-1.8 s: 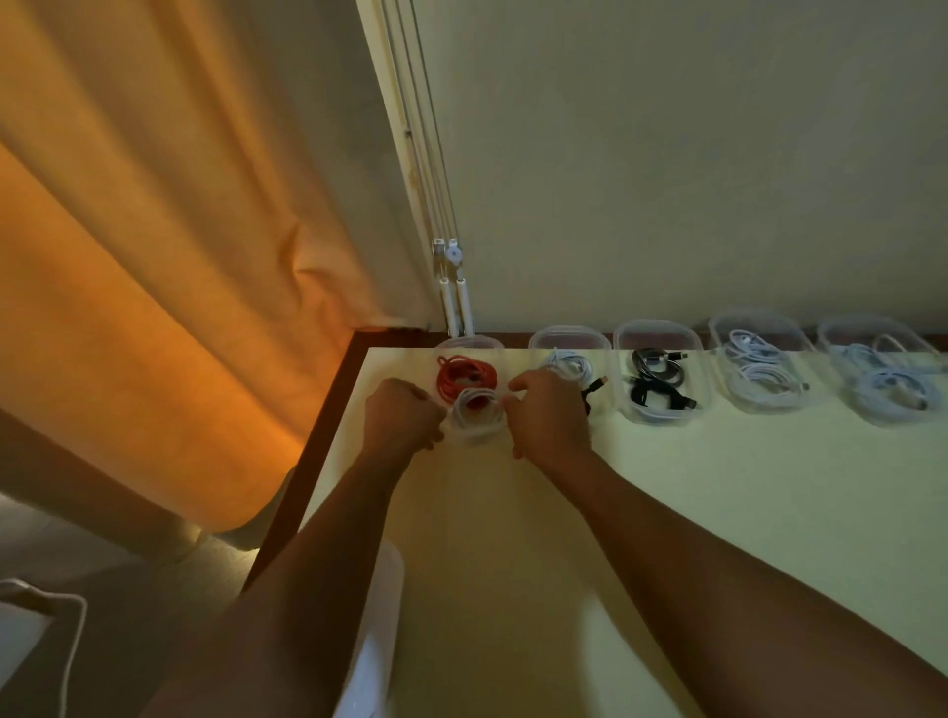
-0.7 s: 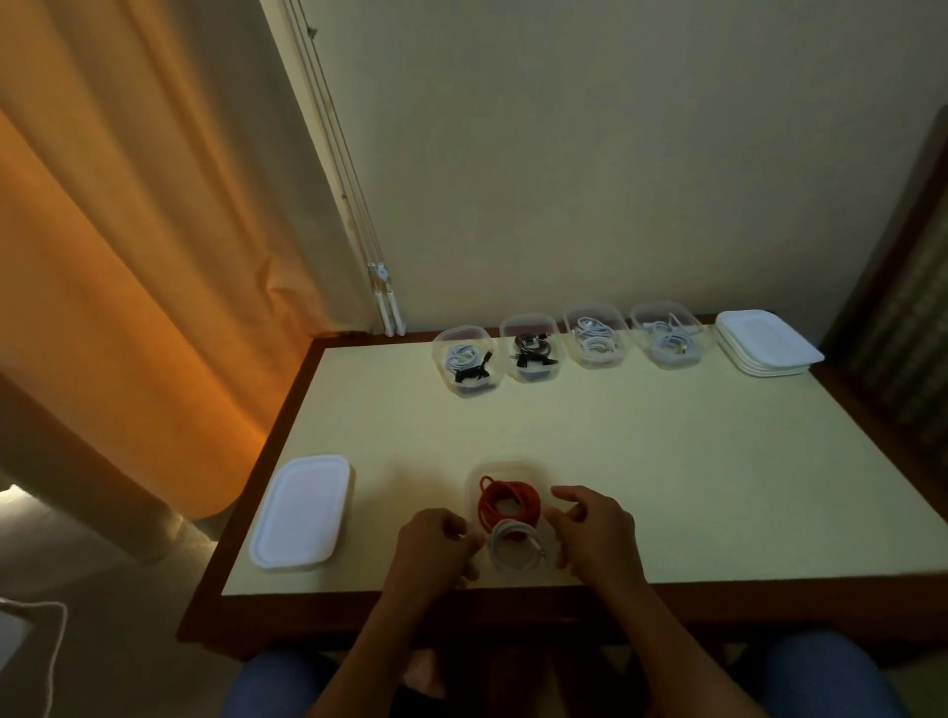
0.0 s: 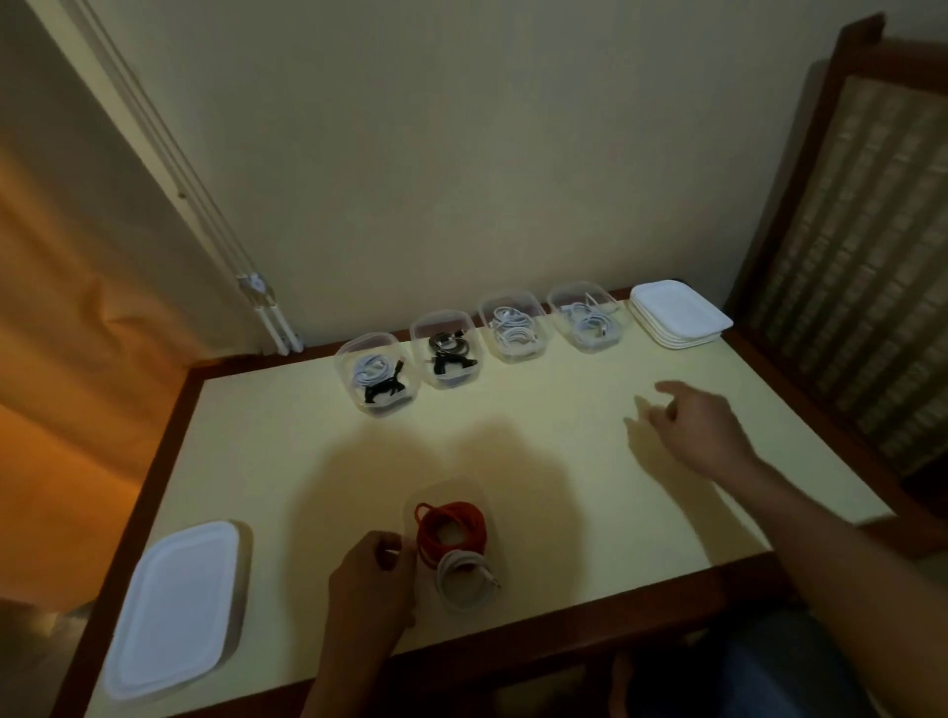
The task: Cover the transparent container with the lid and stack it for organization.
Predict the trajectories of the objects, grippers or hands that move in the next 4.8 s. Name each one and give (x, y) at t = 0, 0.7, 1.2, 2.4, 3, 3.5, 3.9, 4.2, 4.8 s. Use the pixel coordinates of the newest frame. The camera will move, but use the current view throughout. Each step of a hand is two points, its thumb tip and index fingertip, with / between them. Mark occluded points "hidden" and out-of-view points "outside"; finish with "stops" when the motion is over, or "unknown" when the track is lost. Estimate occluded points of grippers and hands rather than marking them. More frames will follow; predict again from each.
clear container with red and white cables: (455, 549) (466, 532) (464, 534) (455, 548) (465, 540) stops
white plastic lid: (680, 308) (670, 306) (666, 301) (450, 529) (463, 529) (464, 533) (465, 543) stops
left hand: (407, 535)/(407, 545) (419, 519)/(423, 526) (418, 520)/(421, 525) (417, 529)/(412, 536) (419, 516)/(401, 498) (421, 531)/(409, 532) (416, 539)/(405, 536) (422, 517)/(409, 536) (416, 487)/(419, 497)
right hand: (648, 409)/(656, 387) (689, 341)/(691, 336) (695, 330)/(696, 334) (469, 556)/(469, 561) (499, 508)/(506, 499) (506, 519)/(509, 518) (508, 531)/(510, 528) (502, 525)/(510, 527) (490, 495)/(500, 507)

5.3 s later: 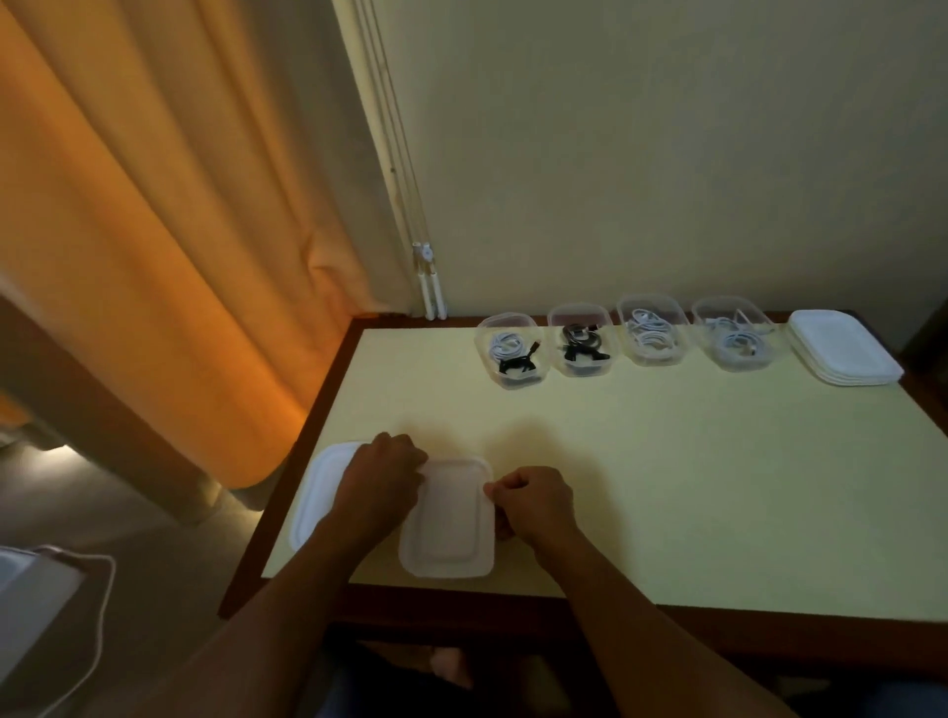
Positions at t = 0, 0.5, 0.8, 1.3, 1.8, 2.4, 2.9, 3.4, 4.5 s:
clear container with red and white cables: (449, 523) (438, 519) (436, 515) (358, 483) (339, 497) stops
clear container with white and black cables: (512, 351) (512, 351) (512, 351) (512, 351) (512, 351) (519, 376) (603, 476) (664, 513) (683, 532)
white plastic lid: (449, 517) (437, 512) (434, 508) (355, 472) (332, 486) stops
left hand: (421, 465)/(423, 457) (414, 450)/(403, 436) (398, 470)/(405, 456) (315, 451)/(316, 424) (341, 426)/(344, 403) (489, 385)/(483, 385) (576, 475)/(571, 462) (635, 506)/(619, 495) (838, 365)/(818, 371)
right hand: (486, 485)/(494, 501) (491, 466)/(497, 479) (481, 489)/(480, 501) (409, 455)/(405, 462) (446, 425)/(444, 413) (552, 397)/(539, 399) (662, 497)/(666, 476) (751, 537)/(744, 522) (902, 363)/(909, 368)

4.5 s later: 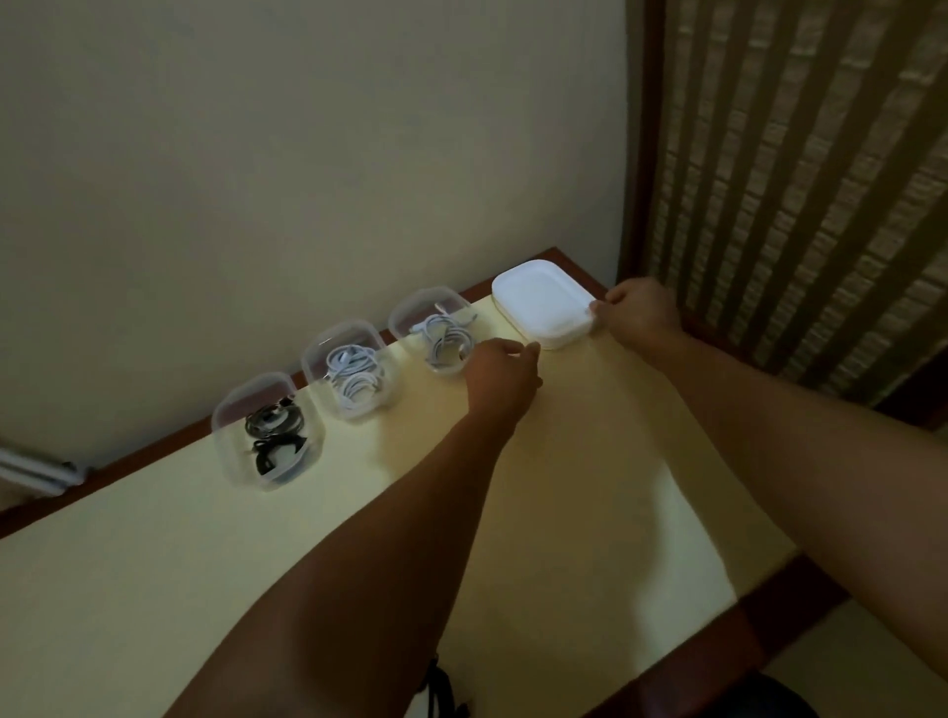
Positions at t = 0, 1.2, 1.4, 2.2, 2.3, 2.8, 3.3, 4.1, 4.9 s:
clear container with white and black cables: (443, 685) (443, 685) (443, 685) (443, 685) (409, 676) (393, 684) (396, 677) outside outside
white plastic lid: (544, 299) (537, 339) (488, 448) (402, 660) (402, 662) (388, 672) (391, 668) outside outside
left hand: (535, 340)/(527, 349) (494, 370)/(495, 374) (437, 491)/(443, 495) outside outside (308, 696)/outside (305, 689)/(303, 708) outside (131, 623)/(138, 601)
right hand: (595, 303)/(605, 302) (602, 357)/(605, 363) (568, 476)/(567, 479) (463, 668)/(456, 656) (465, 668)/(459, 667) (413, 653)/(427, 665) (416, 634)/(439, 660) outside (254, 545)/(277, 486)

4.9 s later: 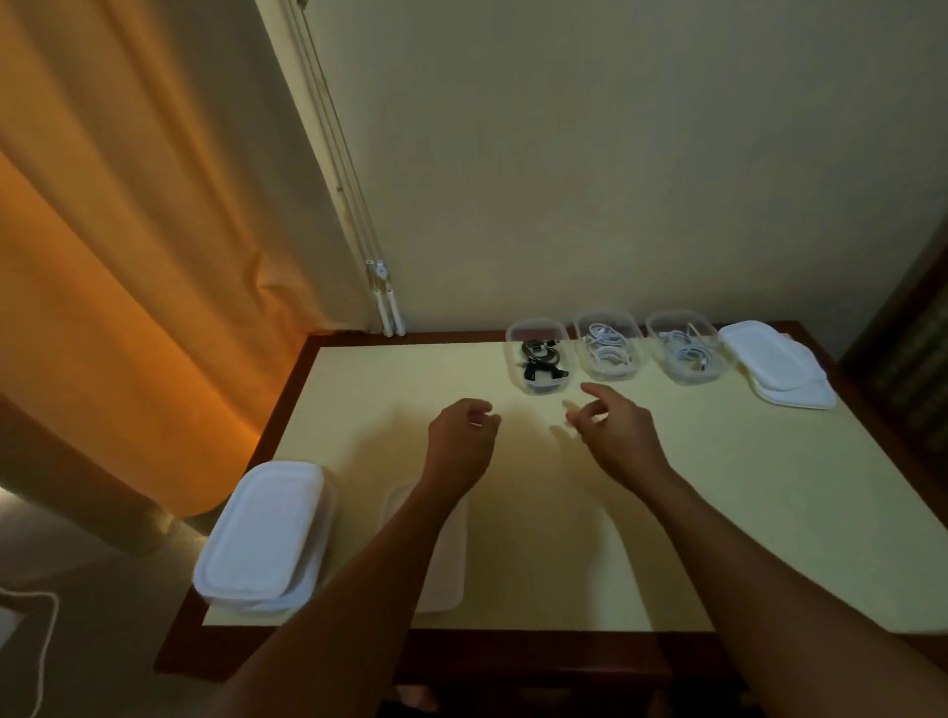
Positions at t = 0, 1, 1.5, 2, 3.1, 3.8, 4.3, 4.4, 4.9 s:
clear container with dark cables: (539, 355) (565, 449) (593, 524) (607, 526) (607, 526) (607, 526) (607, 526) (607, 526) (598, 544)
white plastic lid: (767, 354) (767, 354) (767, 354) (767, 354) (768, 356) (797, 430) (617, 503) (607, 513) (600, 530)
left hand: (494, 415)/(489, 407) (543, 474)/(542, 483) (574, 548)/(559, 553) (602, 464)/(593, 450) (747, 395)/(736, 400) (740, 424)/(745, 421) (570, 502)/(569, 497) (560, 512)/(558, 509) (552, 536)/(554, 540)
right hand: (570, 409)/(583, 385) (611, 487)/(606, 494) (650, 566)/(650, 574) (724, 488)/(727, 473) (792, 376)/(824, 369) (855, 468)/(842, 473) (668, 520)/(663, 513) (655, 522)/(652, 516) (646, 545)/(648, 551)

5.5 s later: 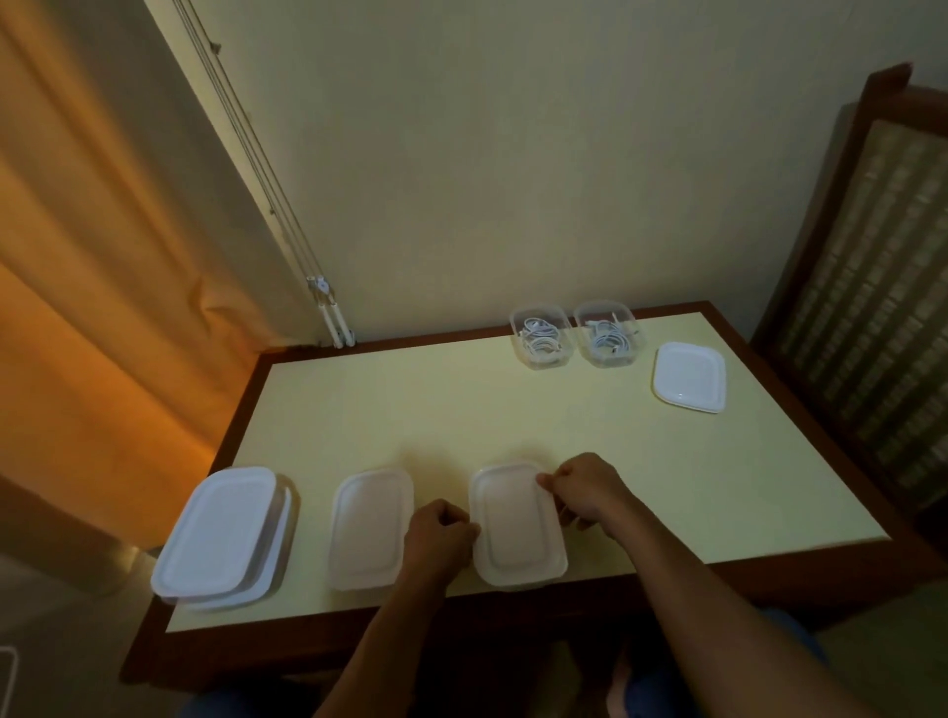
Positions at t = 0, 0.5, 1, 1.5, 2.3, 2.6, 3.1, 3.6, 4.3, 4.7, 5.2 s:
clear container with dark cables: (517, 533) (516, 534) (446, 513) (361, 531) (319, 534) stops
clear container with white cables: (541, 335) (541, 335) (541, 335) (541, 335) (541, 335) (541, 335) (541, 335) (542, 333) (535, 356) (533, 431) (536, 495)
white plastic lid: (517, 523) (515, 524) (443, 503) (355, 518) (311, 520) stops
white plastic lid: (690, 376) (690, 376) (690, 376) (690, 376) (690, 376) (690, 376) (690, 376) (688, 380) (688, 381) (678, 389) (656, 396)
left hand: (472, 532)/(467, 532) (470, 526)/(468, 530) (391, 511)/(396, 503) (306, 523)/(305, 511) (233, 553)/(227, 512) (280, 507)/(287, 482) (491, 406)/(491, 402) (536, 349)/(535, 371) (522, 376)/(527, 387) (514, 463)/(518, 479) (514, 533)/(516, 552)
right hand: (541, 478)/(551, 500) (539, 480)/(548, 498) (488, 495)/(484, 490) (403, 515)/(403, 506) (354, 518)/(353, 538) (402, 478)/(412, 466) (609, 400)/(611, 388) (703, 388)/(727, 391) (724, 402)/(721, 409) (707, 409)/(719, 416) (697, 428)/(697, 428)

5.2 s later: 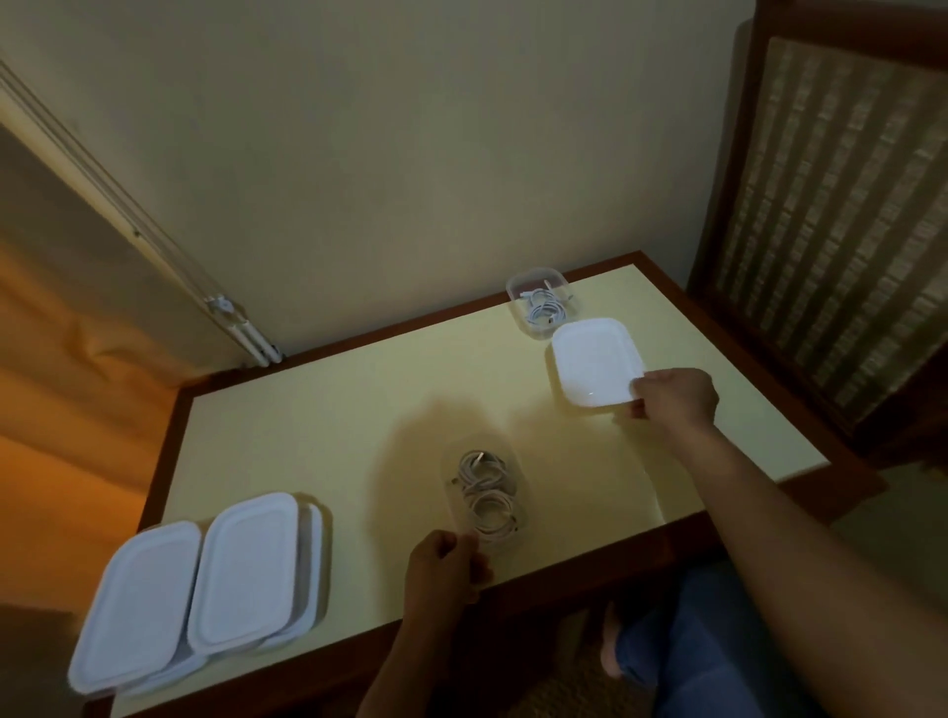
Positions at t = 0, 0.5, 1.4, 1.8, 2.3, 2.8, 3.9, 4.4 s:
clear container with white cables: (486, 491) (483, 523) (468, 540) (457, 524) (437, 537) (400, 549) hidden (375, 496)
white plastic lid: (597, 361) (489, 491) (468, 527) (458, 513) (438, 529) (400, 540) hidden (374, 494)
left hand: (469, 536)/(474, 555) (438, 537)/(453, 561) (414, 566)/(422, 568) (411, 516)/(405, 517) (385, 527)/(384, 525) (350, 558)/(360, 545) (517, 323)/(509, 327) (513, 331)/(508, 321)
right hand: (637, 390)/(636, 392) (535, 500)/(541, 500) (511, 534)/(524, 545) (483, 482)/(494, 500) (465, 501)/(477, 518) (427, 513)/(437, 529) (571, 298)/(584, 288) (571, 314)/(569, 305)

